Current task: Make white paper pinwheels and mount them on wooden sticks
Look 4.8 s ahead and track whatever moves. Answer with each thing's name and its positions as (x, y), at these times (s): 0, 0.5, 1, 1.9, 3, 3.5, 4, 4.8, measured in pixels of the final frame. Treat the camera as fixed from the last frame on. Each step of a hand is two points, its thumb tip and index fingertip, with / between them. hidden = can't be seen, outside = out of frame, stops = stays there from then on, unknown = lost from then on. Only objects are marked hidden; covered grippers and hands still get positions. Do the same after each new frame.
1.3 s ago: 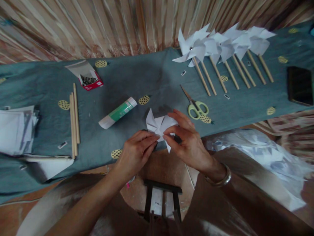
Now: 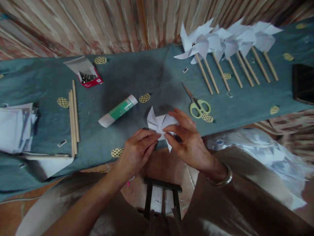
white paper pinwheel head: (161, 129) (160, 128) (162, 128) (157, 128) (156, 126) (155, 126) (158, 130) (157, 129)
left hand: (156, 141)/(162, 136) (156, 142)/(162, 137) (156, 141)/(161, 137) (155, 145)/(158, 143) (158, 144)/(161, 142) (159, 142)/(160, 138) (158, 144)/(160, 142) (155, 145)/(161, 140)
right hand: (167, 134)/(163, 134) (168, 136)/(159, 134) (176, 133)/(161, 128) (172, 135)/(165, 132) (179, 133)/(171, 129) (175, 139)/(169, 140) (168, 139)/(166, 141) (161, 131)/(161, 135)

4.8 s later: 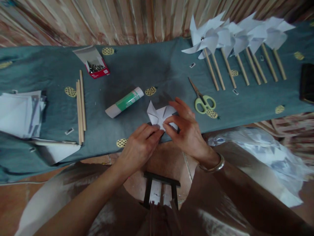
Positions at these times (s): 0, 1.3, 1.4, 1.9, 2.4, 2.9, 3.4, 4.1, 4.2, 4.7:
left hand: (160, 137)/(165, 133) (160, 136)/(164, 132) (160, 136)/(164, 132) (159, 136)/(164, 132) (159, 136)/(163, 132) (148, 131)/(151, 126) (148, 134)/(145, 129) (142, 129)/(143, 125) stops
right hand: (166, 123)/(165, 128) (167, 125)/(165, 128) (167, 126)/(164, 127) (167, 125)/(162, 125) (169, 127)/(161, 126) (167, 127)/(156, 127) stops

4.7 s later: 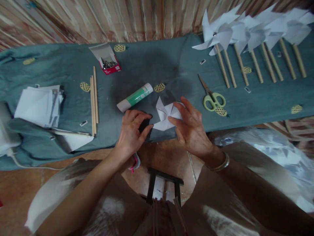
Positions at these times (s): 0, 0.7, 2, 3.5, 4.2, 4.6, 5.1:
white paper pinwheel head: (166, 116) (166, 116) (171, 115) (172, 99) stops
left hand: (151, 124)/(151, 119) (148, 124)/(152, 119) (165, 125)/(166, 117) (176, 107)/(174, 97) (176, 100)/(174, 100) (177, 103)/(175, 102) (176, 103)/(175, 102)
right hand: (175, 125)/(163, 122) (175, 124)/(164, 122) (176, 123)/(174, 122) (179, 110)/(177, 111) (175, 106)/(177, 108) stops

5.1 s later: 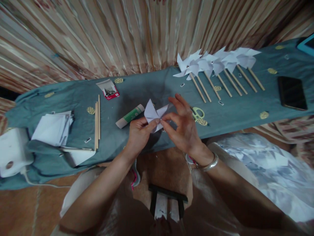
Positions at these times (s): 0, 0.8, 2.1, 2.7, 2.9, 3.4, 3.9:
white paper pinwheel head: (158, 117) (158, 118) (154, 113) (154, 114) (151, 112) (153, 117) (153, 120)
left hand: (160, 119)/(161, 118) (161, 120)/(160, 120) (156, 114)/(155, 114) (156, 114)/(155, 114) (152, 113)/(151, 113) (154, 119)/(154, 117) (156, 123)/(155, 124)
right hand: (161, 121)/(162, 124) (162, 121)/(162, 125) (159, 121)/(162, 125) (159, 122)/(162, 126) (160, 123)/(163, 126) (155, 118)/(156, 112) (152, 121)/(156, 111)

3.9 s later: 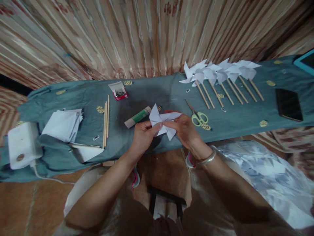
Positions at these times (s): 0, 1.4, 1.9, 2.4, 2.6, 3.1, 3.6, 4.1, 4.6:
white paper pinwheel head: (162, 122) (81, 92) (72, 90) (79, 91) (80, 90) (82, 91) (85, 91) (98, 90) (143, 105)
left hand: (165, 124)/(163, 126) (87, 93)/(83, 101) (77, 91)/(75, 97) (84, 92)/(80, 98) (84, 93)/(81, 98) (90, 93)/(84, 96) (91, 94)/(88, 96) (108, 95)/(100, 99) (145, 108)/(141, 109)
right hand: (162, 123)/(165, 114) (131, 96)/(127, 97) (116, 91)/(115, 93) (114, 89)/(117, 90) (113, 89)/(115, 90) (110, 87)/(113, 88) (109, 92)/(109, 85) (123, 81)/(126, 84) (174, 110)/(173, 114)

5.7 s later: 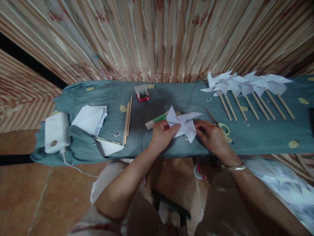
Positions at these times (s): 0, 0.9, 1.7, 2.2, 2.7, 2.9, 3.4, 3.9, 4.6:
white paper pinwheel head: (181, 124) (185, 123) (193, 126) (193, 126) stops
left hand: (182, 125)/(180, 126) (186, 124)/(183, 124) (197, 129)/(194, 125) (198, 129)/(193, 126) (197, 130)/(194, 128) (198, 129)/(193, 128) (200, 130)/(194, 128) stops
right hand: (196, 128)/(194, 129) (211, 123)/(210, 123) (197, 131)/(197, 131) stops

